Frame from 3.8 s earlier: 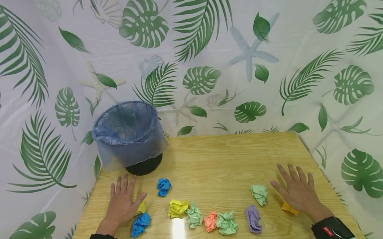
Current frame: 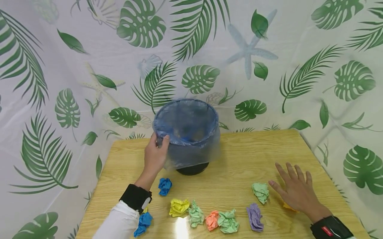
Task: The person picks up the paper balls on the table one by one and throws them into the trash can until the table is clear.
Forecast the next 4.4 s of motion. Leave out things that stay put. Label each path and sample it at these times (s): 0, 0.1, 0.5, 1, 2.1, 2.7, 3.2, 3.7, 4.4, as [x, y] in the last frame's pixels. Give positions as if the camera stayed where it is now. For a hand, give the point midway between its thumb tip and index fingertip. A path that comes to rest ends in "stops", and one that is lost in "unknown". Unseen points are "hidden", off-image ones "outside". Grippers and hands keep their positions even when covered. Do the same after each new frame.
trash can with blue liner: [187, 135] [190, 135] [199, 134] stops
light green paper ball: [260, 193] [260, 193] [260, 193] [260, 193] [260, 193] [260, 193] [260, 191] [260, 190] [260, 179]
left hand: [171, 131] [174, 130] [182, 129] [182, 129] [170, 162] [163, 168] [161, 169] unknown

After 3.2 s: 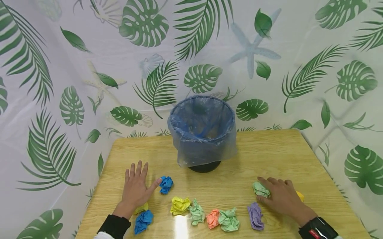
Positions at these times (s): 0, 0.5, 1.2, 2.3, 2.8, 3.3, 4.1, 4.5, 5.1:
light green paper ball: [261, 190] [260, 189] [261, 178] [243, 125] [222, 116] [210, 121] hidden hidden hidden
right hand: [258, 181] [258, 183] [260, 171] [244, 125] [225, 117] [214, 119] [228, 125] [242, 136] [254, 157]

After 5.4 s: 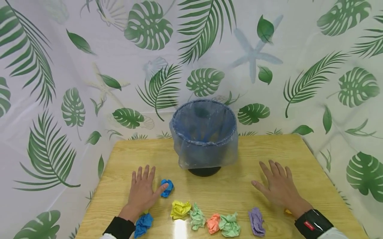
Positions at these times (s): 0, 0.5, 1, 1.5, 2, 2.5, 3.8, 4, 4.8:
small blue paper ball: [167, 188] [167, 188] [169, 187] [169, 190] [160, 175] [158, 145] [199, 129] [200, 131] hidden
left hand: [170, 171] [176, 173] [179, 180] [177, 183] [171, 169] [168, 143] [205, 128] stops

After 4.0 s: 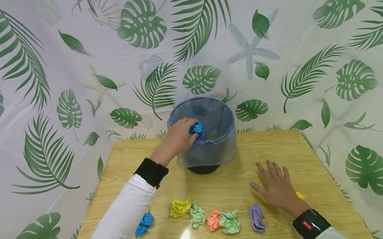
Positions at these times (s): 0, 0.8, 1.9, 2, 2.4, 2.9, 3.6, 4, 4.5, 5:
yellow-orange paper ball: [300, 197] [300, 197] [300, 197] [300, 197] [300, 197] [300, 197] [284, 200] [282, 197] [276, 180] [260, 155]
left hand: [204, 127] [203, 127] [170, 150] [170, 153] [169, 161] [169, 161] unknown

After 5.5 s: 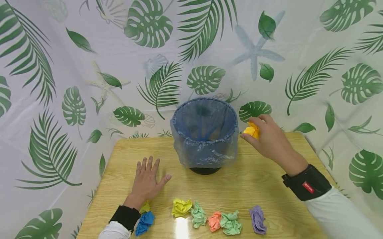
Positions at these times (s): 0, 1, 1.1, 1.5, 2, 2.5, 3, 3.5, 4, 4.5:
yellow-orange paper ball: [252, 131] [214, 122] [213, 123] hidden hidden hidden hidden hidden hidden hidden
right hand: [247, 128] [213, 121] [211, 121] [211, 124] [217, 124] [237, 128] [253, 145] [251, 170] [247, 196] [253, 208]

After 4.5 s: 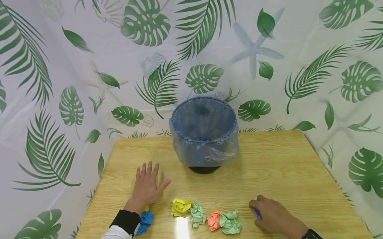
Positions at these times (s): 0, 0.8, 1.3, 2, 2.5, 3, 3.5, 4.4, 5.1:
purple paper ball: [257, 213] [258, 194] [257, 174] [247, 137] [225, 118] [208, 123] hidden hidden hidden
right hand: [253, 207] [254, 188] [251, 167] [242, 132] [223, 115] [208, 121] [213, 121] [252, 146] [264, 165]

